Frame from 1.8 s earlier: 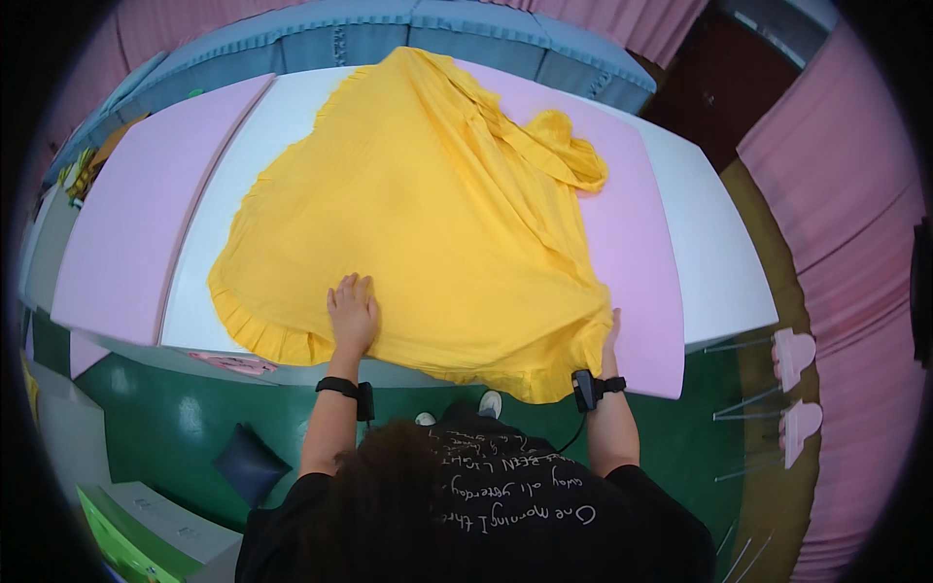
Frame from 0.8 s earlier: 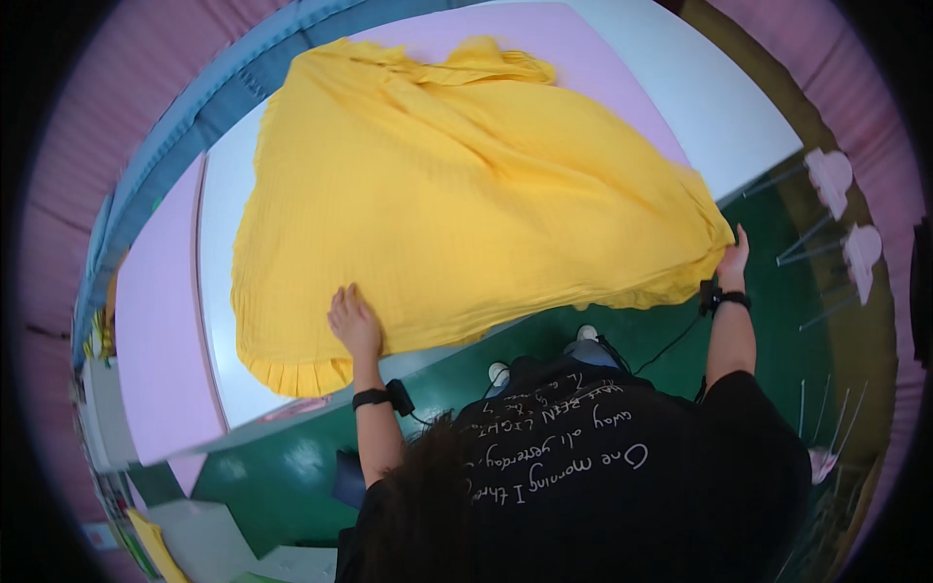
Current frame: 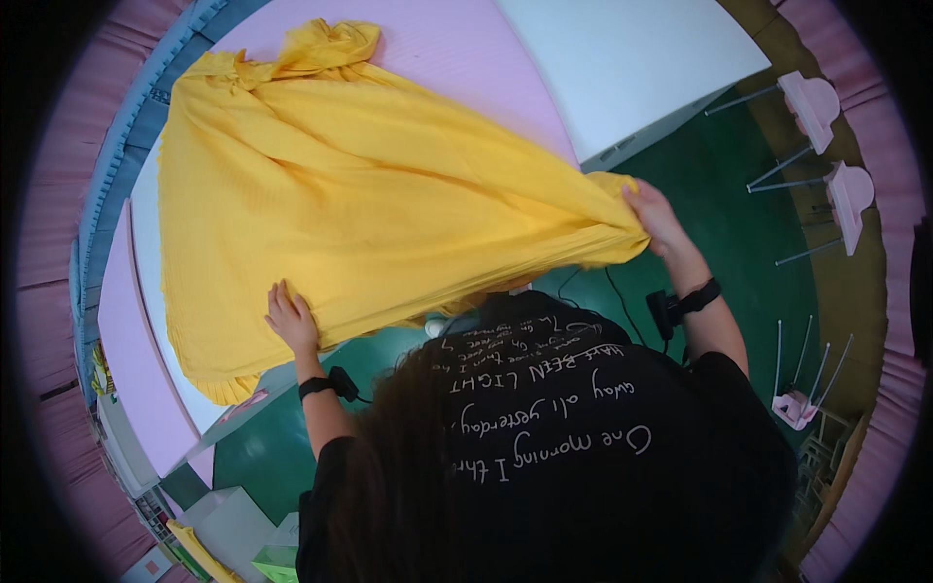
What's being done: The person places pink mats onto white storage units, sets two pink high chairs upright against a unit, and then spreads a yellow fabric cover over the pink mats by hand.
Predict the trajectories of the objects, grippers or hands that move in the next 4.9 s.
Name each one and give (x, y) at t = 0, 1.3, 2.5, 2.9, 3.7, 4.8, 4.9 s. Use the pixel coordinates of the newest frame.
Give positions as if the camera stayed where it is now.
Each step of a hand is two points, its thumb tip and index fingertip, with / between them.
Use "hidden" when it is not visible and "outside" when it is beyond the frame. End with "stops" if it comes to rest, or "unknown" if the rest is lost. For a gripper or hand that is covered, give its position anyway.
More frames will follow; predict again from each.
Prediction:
yellow ruffled fabric cover: (350, 197) (420, 159) (440, 152) (432, 126) (350, 119) (347, 132) (415, 71)
pink foam mat: (452, 66) (548, 70) (572, 18) (585, 14) (554, 83) (506, 154) (532, 141)
right hand: (621, 186)/(607, 185) (646, 208)/(637, 203) (689, 188)/(686, 182) (673, 190)/(670, 181) (467, 335)/(462, 333) (629, 30)/(624, 24) (715, 36)/(708, 29)

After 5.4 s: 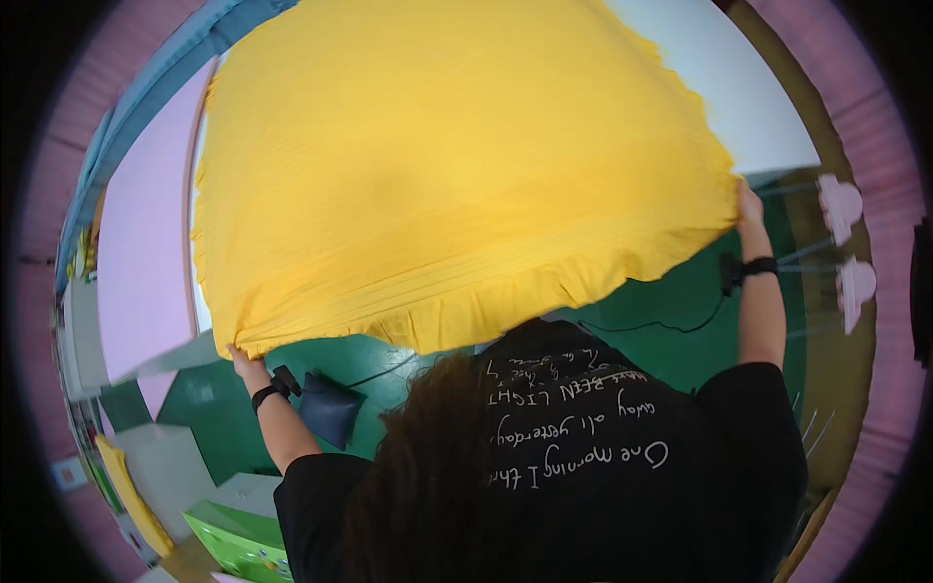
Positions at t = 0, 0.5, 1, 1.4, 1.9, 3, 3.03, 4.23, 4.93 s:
yellow ruffled fabric cover: (445, 168) (500, 146) (471, 137) (461, 137) (401, 153) (328, 235) (342, 228) (351, 172) (339, 202)
left hand: (228, 339)/(238, 329) (362, 352)/(378, 326) (357, 312)/(359, 305) (345, 316)/(349, 310) (302, 330)/(300, 329) (186, 385)/(198, 387) (190, 383)/(202, 385) (196, 373)/(193, 378) (333, 482)/(337, 479)
right hand: (743, 177)/(736, 185) (746, 195)/(731, 195) (733, 187)/(730, 188) (680, 196)/(668, 187) (644, 226)/(646, 223) (646, 367)/(652, 363) (655, 370)/(662, 363) (660, 279)/(681, 290) (461, 292)/(477, 265)

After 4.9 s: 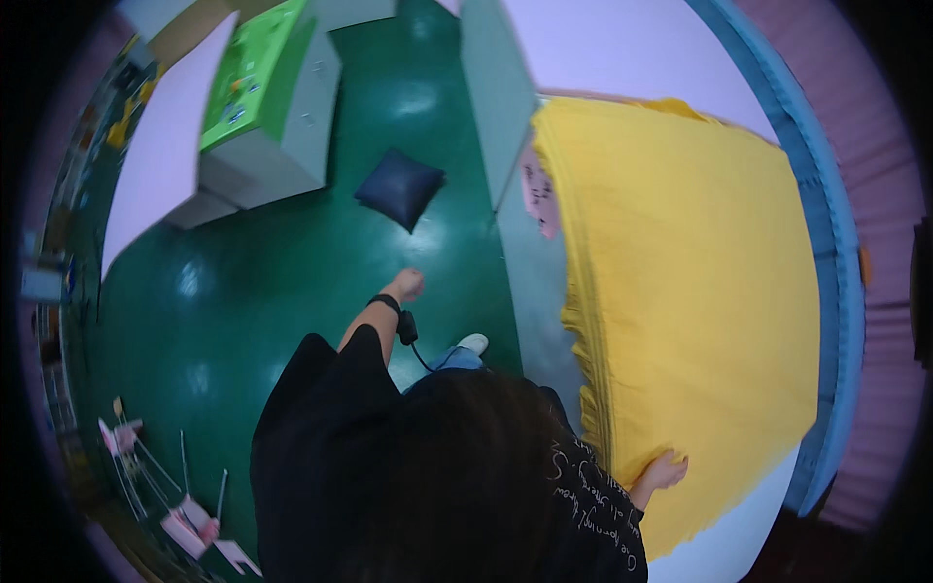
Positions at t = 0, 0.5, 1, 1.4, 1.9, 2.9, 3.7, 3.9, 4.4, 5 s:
yellow ruffled fabric cover: (685, 306) (685, 306) (685, 306) (588, 183) (510, 166) (533, 152) (545, 194) (558, 220) (547, 203) (547, 203)
left hand: (424, 279)/(424, 280) (354, 373)/(357, 376) (429, 225)/(429, 219) (422, 222)/(398, 214) (312, 213)/(312, 218) (354, 165)/(352, 169) (508, 273)/(497, 293) (447, 250)/(444, 264) (336, 225)/(330, 224) (266, 279)/(266, 269)
right hand: (673, 451)/(687, 458) (657, 346)/(673, 331) (716, 377)/(726, 378) (738, 352)/(747, 363) (647, 314)/(649, 320) (689, 338)/(681, 338) (737, 394)/(731, 403) (749, 430)/(742, 439) (723, 409)/(729, 395) (670, 406)/(696, 399)

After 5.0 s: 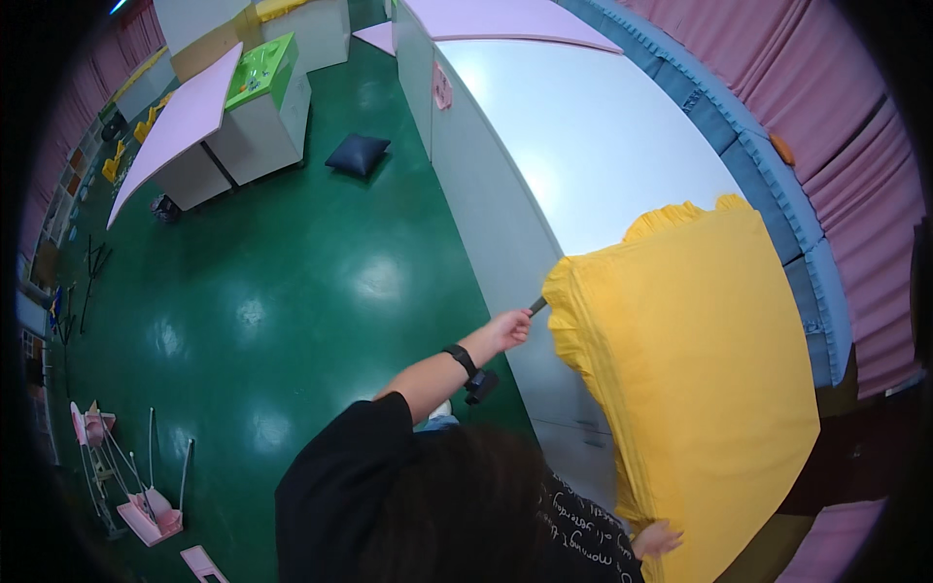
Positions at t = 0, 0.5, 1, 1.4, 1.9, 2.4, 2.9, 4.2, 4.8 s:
left hand: (529, 319)/(528, 311) (315, 201)/(316, 198) (330, 183)/(329, 181) (295, 176)/(295, 174) (360, 155)/(359, 153) (356, 152)/(358, 151) (302, 132)/(305, 129) (294, 193)/(297, 191) (300, 170)/(304, 170)
right hand: (668, 525)/(683, 531) (483, 203)/(497, 188) (545, 156)/(556, 145) (528, 157)/(534, 145) (544, 168)/(550, 162) (487, 223)/(488, 222) (454, 232)/(454, 231) (456, 291)/(458, 296) (439, 260)/(439, 262)

